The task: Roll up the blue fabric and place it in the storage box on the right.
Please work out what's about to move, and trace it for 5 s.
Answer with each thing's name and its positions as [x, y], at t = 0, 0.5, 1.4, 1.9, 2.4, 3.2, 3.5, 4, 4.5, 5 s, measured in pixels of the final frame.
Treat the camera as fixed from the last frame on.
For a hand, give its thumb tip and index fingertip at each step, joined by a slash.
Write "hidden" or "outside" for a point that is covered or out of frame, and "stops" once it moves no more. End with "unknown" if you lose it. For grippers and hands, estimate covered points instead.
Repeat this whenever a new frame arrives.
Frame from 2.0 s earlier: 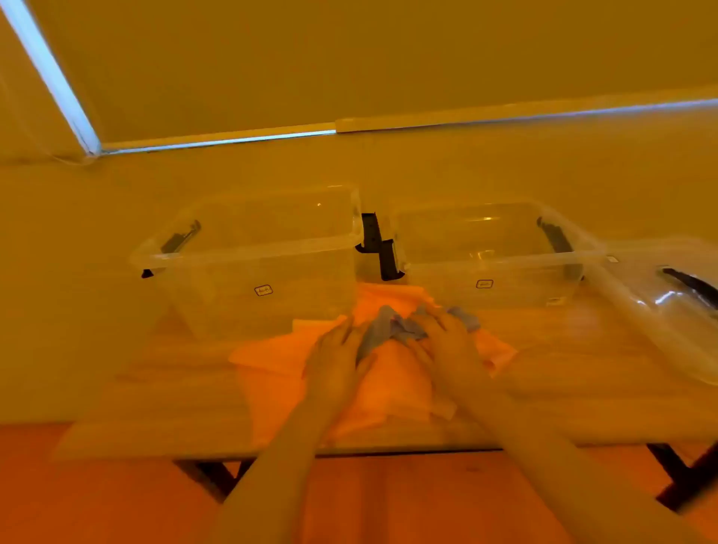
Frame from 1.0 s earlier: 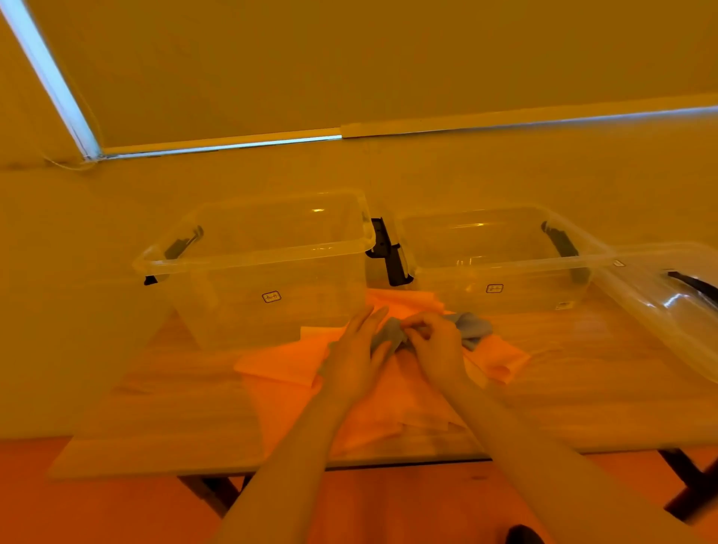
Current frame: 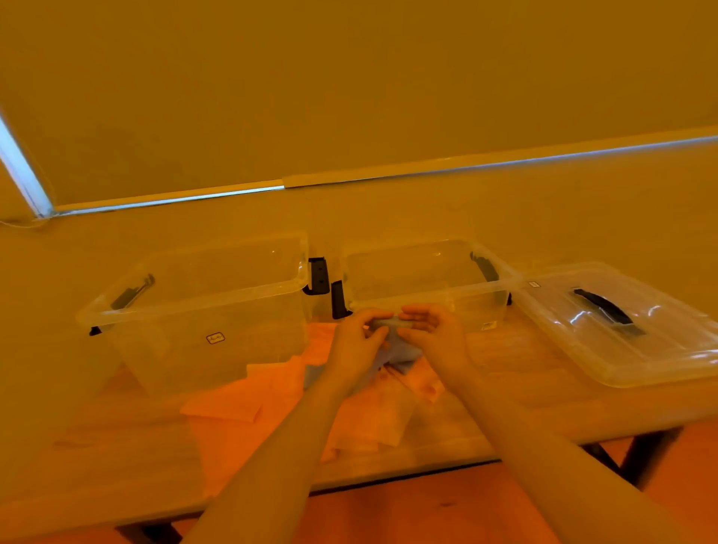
blue fabric band: [395, 348] [480, 310] [512, 353] [502, 375] stops
blue fabric band: [315, 375] [315, 375] [315, 375] [315, 375] [315, 375] [368, 359] [359, 367] [410, 350] [476, 323] [509, 288]
left hand: [380, 331]/[390, 315] [479, 252]/[486, 238] [478, 357]/[485, 352] [407, 329]/[412, 323] [324, 361]/[329, 348] [339, 375]/[340, 354] [350, 370]/[354, 359] [401, 324]/[403, 312] [458, 264]/[466, 251] [493, 222]/[501, 208]
right hand: [402, 332]/[405, 311] [503, 254]/[507, 226] [512, 361]/[518, 345] [468, 351]/[475, 336] [378, 374]/[379, 355] [370, 376]/[369, 360] [373, 360]/[373, 347] [428, 328]/[429, 312] [493, 264]/[493, 246] [526, 225]/[528, 203]

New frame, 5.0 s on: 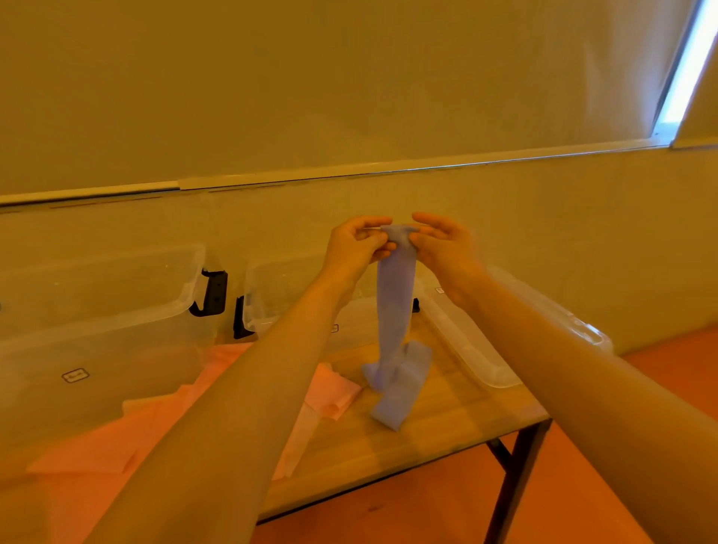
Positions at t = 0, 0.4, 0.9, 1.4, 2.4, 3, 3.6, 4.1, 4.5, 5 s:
blue fabric band: [394, 305] [406, 348] [402, 378] [407, 382] [408, 373] [381, 348] [273, 350] [248, 356] [282, 366] [284, 367]
left hand: [381, 238]/[388, 224] [383, 317]/[390, 306] [357, 386]/[372, 381] [381, 370]/[385, 372] [396, 365]/[397, 345] [359, 303]/[360, 290] [236, 262]/[238, 248] [231, 256]/[234, 247] [245, 271]/[249, 270] [257, 271]/[259, 271]
right hand: [412, 241]/[412, 219] [420, 314]/[418, 297] [431, 374]/[423, 365] [436, 383]/[443, 403] [420, 367]/[426, 358] [385, 304]/[383, 285] [268, 260]/[263, 246] [258, 259]/[254, 250] [274, 275]/[274, 267] [285, 276]/[285, 268]

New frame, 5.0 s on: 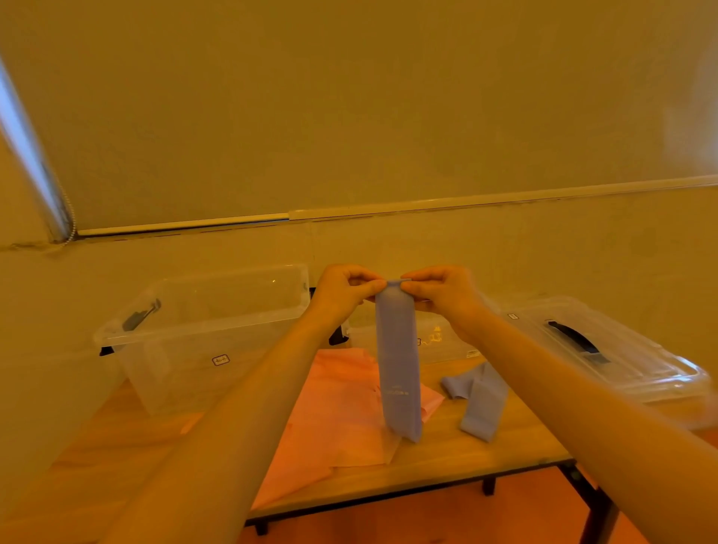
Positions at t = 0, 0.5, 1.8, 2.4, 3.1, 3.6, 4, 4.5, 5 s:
right hand: [402, 286]/[401, 280] [405, 281]/[403, 277] [402, 293]/[396, 297] [405, 296]/[407, 292] [404, 295]/[401, 285] [407, 292]/[404, 292] [409, 292]/[404, 282] [408, 289]/[405, 290] [410, 294]/[406, 295]

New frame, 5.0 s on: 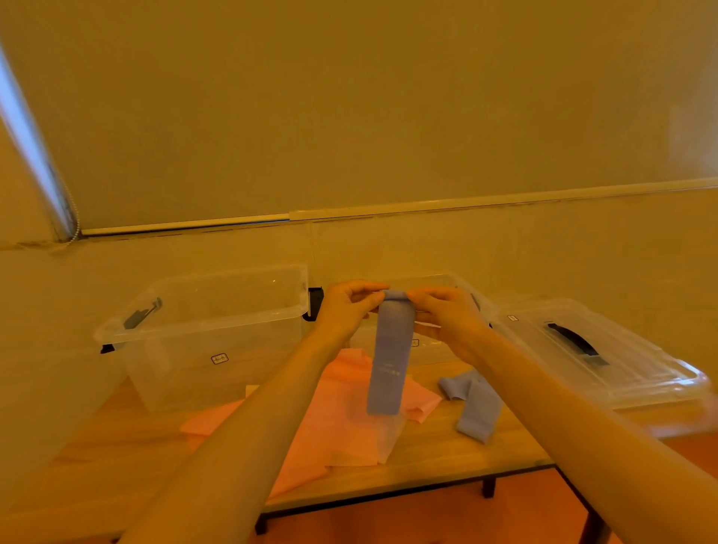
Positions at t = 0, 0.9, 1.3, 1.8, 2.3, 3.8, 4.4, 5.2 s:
blue fabric band: [392, 351] [401, 343] [408, 354] [410, 346] [410, 338] [406, 338] [401, 331] [400, 331]
left hand: [380, 292]/[386, 285] [381, 292]/[382, 289] [385, 295]/[388, 291] [384, 292]/[388, 286] [387, 294]/[390, 290] [392, 303]/[394, 293] [383, 299]/[390, 300] [388, 307]/[395, 303]

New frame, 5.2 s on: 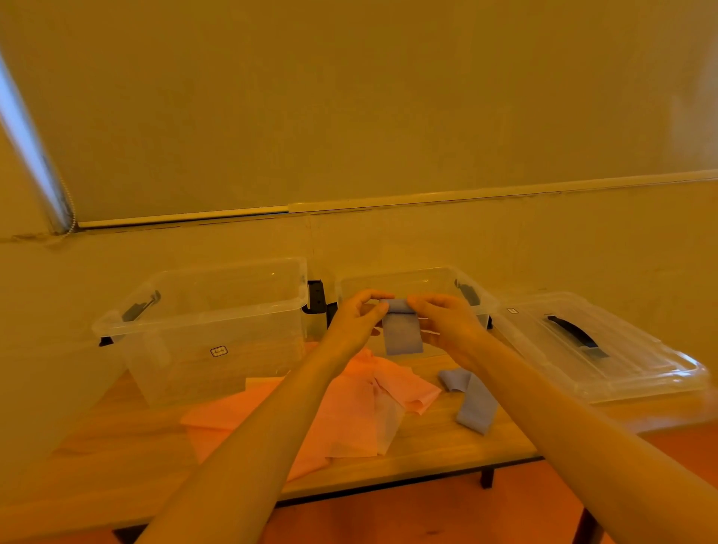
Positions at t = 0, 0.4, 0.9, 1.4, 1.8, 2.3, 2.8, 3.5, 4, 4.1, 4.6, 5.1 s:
blue fabric band: [401, 323] [400, 317] [399, 314] [400, 312] [398, 306] [390, 303] [379, 287] [390, 296] [390, 302] [391, 303] [389, 310] [388, 308]
left hand: [388, 299]/[395, 295] [386, 300]/[394, 297] [384, 302]/[393, 300] [387, 305]/[394, 302] [385, 304]/[383, 299] [381, 304]/[373, 285] [371, 291]/[370, 274] [382, 303]/[384, 299] [386, 305]/[389, 298] [386, 308]/[389, 301] stops
right hand: [407, 298]/[402, 301] [406, 300]/[402, 304] [407, 309]/[406, 302] [410, 308]/[409, 302] [411, 302]/[414, 295] [402, 302]/[408, 294] [391, 287]/[395, 280] [396, 295]/[400, 291] [387, 302]/[396, 298] [388, 306]/[396, 300] [390, 313]/[394, 310] [387, 310]/[392, 309]

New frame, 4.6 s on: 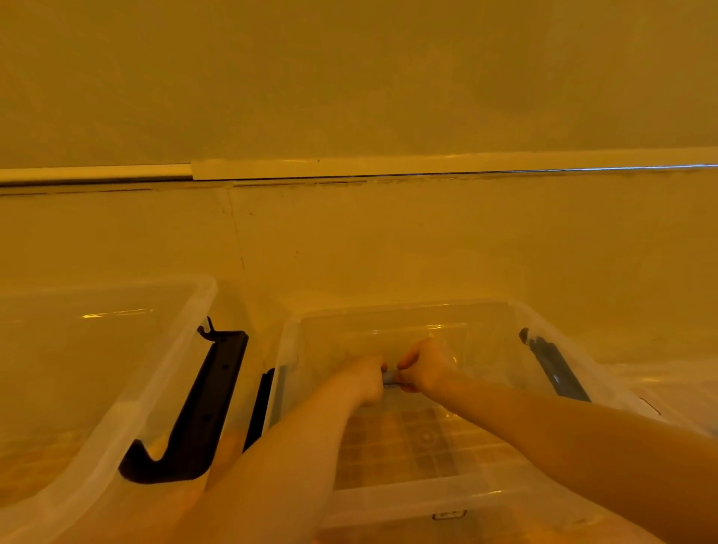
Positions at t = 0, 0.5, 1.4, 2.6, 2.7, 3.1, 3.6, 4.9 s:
left hand: [375, 382]/[385, 362] [375, 380]/[385, 356] [370, 354]/[374, 345] outside outside outside unknown
right hand: [393, 380]/[400, 379] [388, 374]/[396, 370] [404, 350]/[408, 337] outside outside outside unknown

